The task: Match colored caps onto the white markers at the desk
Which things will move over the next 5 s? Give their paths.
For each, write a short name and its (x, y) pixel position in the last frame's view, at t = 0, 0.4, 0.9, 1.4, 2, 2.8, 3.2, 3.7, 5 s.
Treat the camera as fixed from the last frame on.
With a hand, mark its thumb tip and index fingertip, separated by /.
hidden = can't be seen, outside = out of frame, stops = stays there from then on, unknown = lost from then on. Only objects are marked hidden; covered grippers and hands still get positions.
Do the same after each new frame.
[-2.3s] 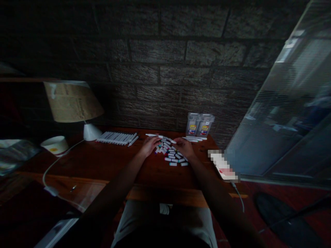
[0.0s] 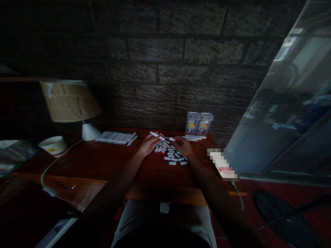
small white marker cap: (172, 139) (173, 139) (174, 144) (173, 145) (174, 138) (177, 138) (173, 132) hidden (190, 138)
right hand: (173, 142)/(173, 140) (173, 142)/(172, 140) (176, 144)/(175, 145) (175, 145)/(174, 146) (176, 140)/(174, 138) (173, 139)/(167, 134) (171, 140)/(165, 137) (173, 139)/(169, 135) (187, 125)/(188, 139)

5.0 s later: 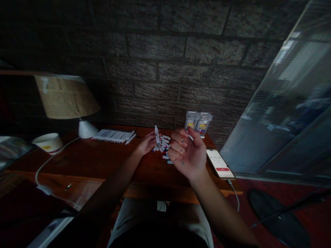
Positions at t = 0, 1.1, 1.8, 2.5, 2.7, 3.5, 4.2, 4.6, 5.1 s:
small white marker cap: (190, 138) (175, 137) hidden hidden hidden hidden hidden hidden hidden
right hand: (188, 125)/(188, 138) (178, 139)/(176, 139) (169, 148)/(168, 148) (169, 148)/(167, 148) (170, 147)/(167, 147) (169, 143)/(168, 141) (170, 141)/(168, 138) (170, 142)/(168, 138) (168, 144)/(170, 141)

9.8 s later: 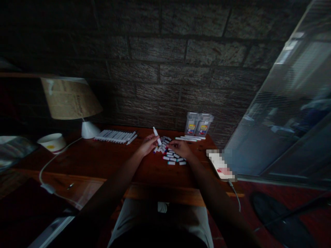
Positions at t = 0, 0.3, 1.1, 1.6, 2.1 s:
white marker: (157, 136) (160, 139) (173, 144) (167, 142) (175, 136)
left hand: (159, 137)/(157, 137) (162, 142)/(162, 141) (152, 129)/(153, 135) stops
right hand: (167, 146)/(167, 147) (162, 150)/(163, 148) (167, 143)/(164, 140) (170, 140)/(166, 134) (176, 135)/(177, 135)

